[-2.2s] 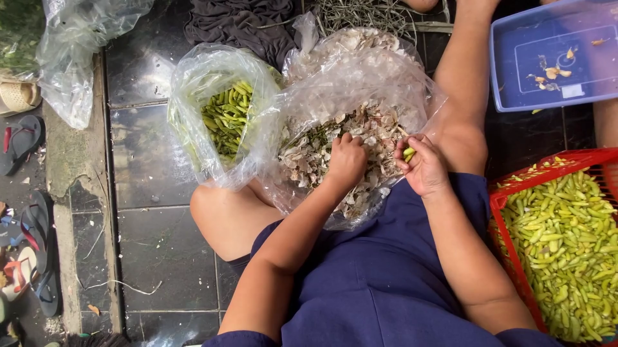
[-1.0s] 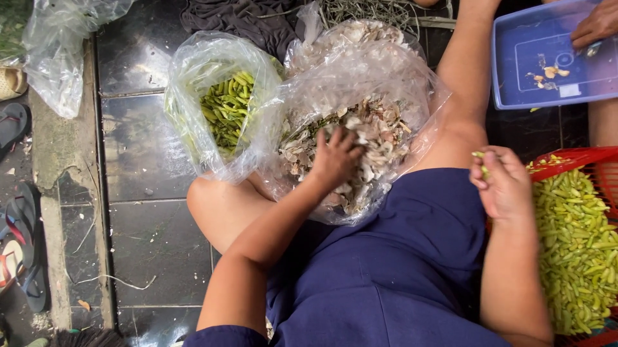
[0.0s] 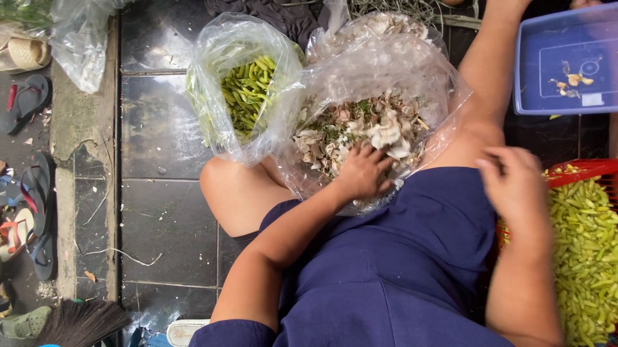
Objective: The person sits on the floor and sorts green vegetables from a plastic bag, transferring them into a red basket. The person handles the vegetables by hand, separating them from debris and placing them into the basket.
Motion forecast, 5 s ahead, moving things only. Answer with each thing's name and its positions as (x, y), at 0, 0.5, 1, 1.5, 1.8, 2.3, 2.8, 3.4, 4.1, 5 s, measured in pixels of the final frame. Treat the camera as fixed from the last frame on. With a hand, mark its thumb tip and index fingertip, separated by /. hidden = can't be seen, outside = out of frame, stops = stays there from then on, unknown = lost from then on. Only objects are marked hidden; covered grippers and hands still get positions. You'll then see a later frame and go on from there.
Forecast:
clear plastic bag of peels and stems: (367, 125) (375, 146) (373, 146) (376, 148) (372, 144) stops
small green chili: hidden hidden hidden hidden hidden hidden hidden (351, 169) (358, 180) (345, 171)
left hand: (398, 181)/(396, 156) (338, 209)/(338, 202) (332, 207)/(329, 204) (334, 182)/(334, 186) (336, 184)/(336, 190) (343, 192)/(340, 186) (334, 163)/(338, 161) (345, 163)/(352, 157) (364, 166)/(367, 163) (363, 166)/(363, 161)
right hand: (482, 160)/(487, 151) (336, 192)/(330, 175) (382, 137)/(382, 114) (348, 203)/(351, 203) (348, 187)/(350, 187) (348, 195)/(346, 180) (378, 169)/(379, 161) (377, 156)/(375, 147) (375, 158)/(371, 155) (373, 159)/(372, 154)

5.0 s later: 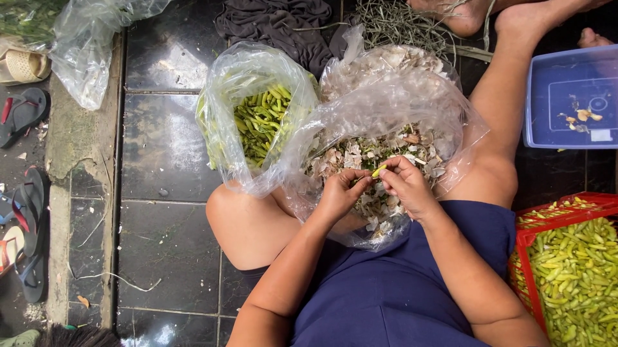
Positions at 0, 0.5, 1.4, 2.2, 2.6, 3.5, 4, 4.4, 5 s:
clear plastic bag of peels and stems: (386, 159) (386, 159) (386, 159) (386, 159) (386, 159) (386, 159) (396, 161) (400, 163) (388, 168)
small green chili: (379, 172) (393, 166) hidden hidden hidden hidden hidden hidden hidden
small green chili: (354, 184) (347, 179) (376, 168) (392, 176) (389, 175) (513, 184) hidden hidden hidden
left hand: (372, 180)/(372, 174) (347, 162)/(357, 157) (363, 172)/(365, 171) (354, 168)/(358, 152) (363, 169)/(362, 162) (375, 192)/(395, 159) (373, 129)/(381, 117) (343, 175)/(371, 155) (324, 223)/(327, 219)
right hand: (382, 172)/(381, 168) (395, 167)/(398, 161) (378, 167)/(374, 161) (377, 174)/(378, 168) (369, 169)/(370, 165) (523, 184)/(527, 181) (559, 254)/(569, 252) (353, 208)/(354, 206) (382, 169)/(367, 164)

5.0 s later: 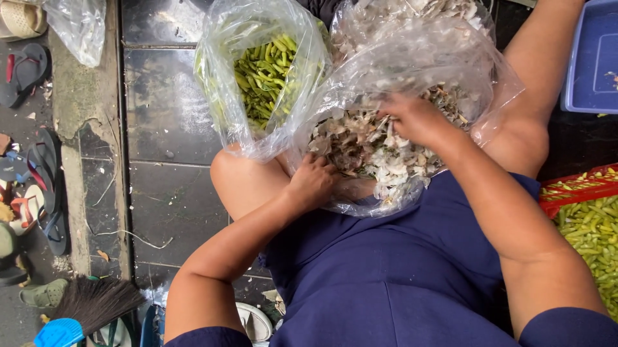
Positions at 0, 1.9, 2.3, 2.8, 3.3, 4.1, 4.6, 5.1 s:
clear plastic bag of peels and stems: (401, 125) (402, 108) (414, 113) (402, 111) (408, 102) stops
clear plastic bag of green chilies: (263, 77) (263, 77) (263, 77) (263, 77) (264, 67) (261, 44) (258, 54) (258, 54)
left hand: (329, 186)/(333, 182) (382, 35)/(373, 46) (357, 102)/(372, 85) (363, 200)/(366, 192) (267, 87)/(263, 73) (259, 67)/(262, 95) (248, 59)/(254, 94) (239, 62)/(254, 83)
right hand: (394, 128)/(378, 122) (426, 80)/(424, 50) (424, 130)/(410, 84) (469, 42)/outside (340, 29)/(314, 18) (256, 48)/(290, 31) (240, 61)/(265, 34) (231, 60)/(260, 43)

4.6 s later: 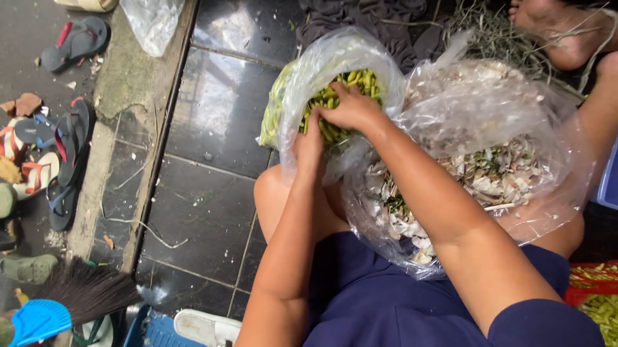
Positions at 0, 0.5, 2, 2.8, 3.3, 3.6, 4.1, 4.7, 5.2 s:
clear plastic bag of peels and stems: (464, 178) (464, 178) (464, 178) (451, 181) (454, 185) (460, 195) (450, 179) (452, 185) (460, 189)
clear plastic bag of green chilies: (330, 102) (330, 102) (330, 102) (332, 123) (355, 152) stops
large handful of green chilies: (330, 120) (331, 125) (461, 200) (446, 225) (446, 225) (456, 242) (486, 258) stops
left hand: (321, 109)/(309, 135) (310, 109)/(311, 126) (439, 206)/(427, 175) (339, 148)/(338, 129) (380, 173)/(398, 158) (383, 184)/(394, 175) (388, 208)/(388, 204) (358, 171)/(361, 165) (375, 182)/(372, 176)
right hand: (311, 108)/(336, 84) (304, 107)/(329, 92) (441, 206)/(461, 185) (371, 155)/(370, 146) (410, 199)/(413, 194) (433, 248)/(428, 229) (433, 142)/(441, 121) (406, 188)/(414, 185) (384, 193)/(384, 182)

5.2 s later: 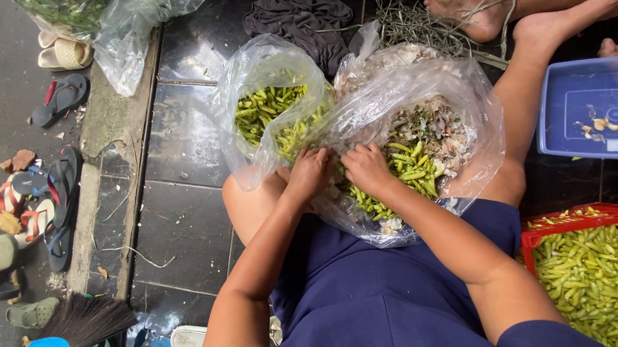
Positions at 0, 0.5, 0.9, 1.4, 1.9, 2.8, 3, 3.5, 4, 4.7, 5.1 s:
clear plastic bag of peels and stems: (410, 154) (400, 153) (393, 149) (403, 150) (404, 156) (399, 163) (402, 161) (404, 153) stops
large handful of green chilies: (401, 178) (384, 183) (387, 185) (384, 183) (396, 178) (388, 165) stops
few green chilies: hidden hidden hidden hidden hidden hidden (416, 120) (397, 178) (386, 192) (383, 177) (386, 185)
left hand: (333, 163)/(329, 157) (343, 179)/(343, 172) (369, 185)/(366, 177) (344, 157)/(341, 144) (363, 178)/(374, 149) (370, 141)/(358, 122) (373, 185)/(370, 171) (391, 189)/(394, 188) (379, 192)/(380, 193) (371, 174)/(367, 175) (370, 178)/(370, 183)
right hand: (345, 173)/(343, 162) (379, 179)/(382, 169) (352, 118)/(356, 103) (387, 217)/(367, 192) (386, 144)/(389, 121) (405, 127)/(413, 117) (415, 132)/(422, 124) (400, 178)/(400, 173) (385, 193)/(386, 187) (386, 181)/(388, 174) (385, 188)/(388, 181)

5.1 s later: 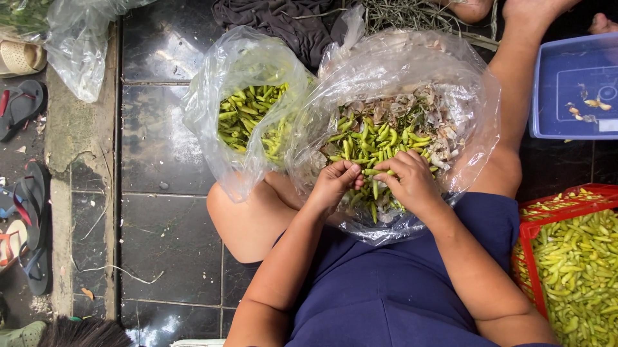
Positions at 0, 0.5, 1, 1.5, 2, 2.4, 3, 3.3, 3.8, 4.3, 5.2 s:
few green chilies: (377, 173) (382, 174) (377, 174) (428, 152) (405, 154) (381, 172) (384, 169) (392, 172) (376, 174) (380, 172) (381, 163)
left hand: (359, 166)/(360, 172) (375, 182)/(374, 182) (365, 171)/(365, 171) (358, 169)/(359, 165) (368, 171)/(368, 167) (373, 170)/(371, 170) (341, 141)/(342, 133) (347, 146)/(344, 142) (356, 161)/(356, 167) (359, 174)/(359, 179) (373, 166)/(371, 164)
right hand: (376, 176)/(379, 168) (379, 169)/(375, 164) (377, 179)/(377, 168) (418, 157)/(417, 143) (403, 160)/(401, 151) (380, 179)/(383, 168) (387, 171)/(381, 161) (383, 170)/(383, 162) (366, 175)/(369, 165) (384, 169)/(375, 160) (380, 159)/(377, 155)

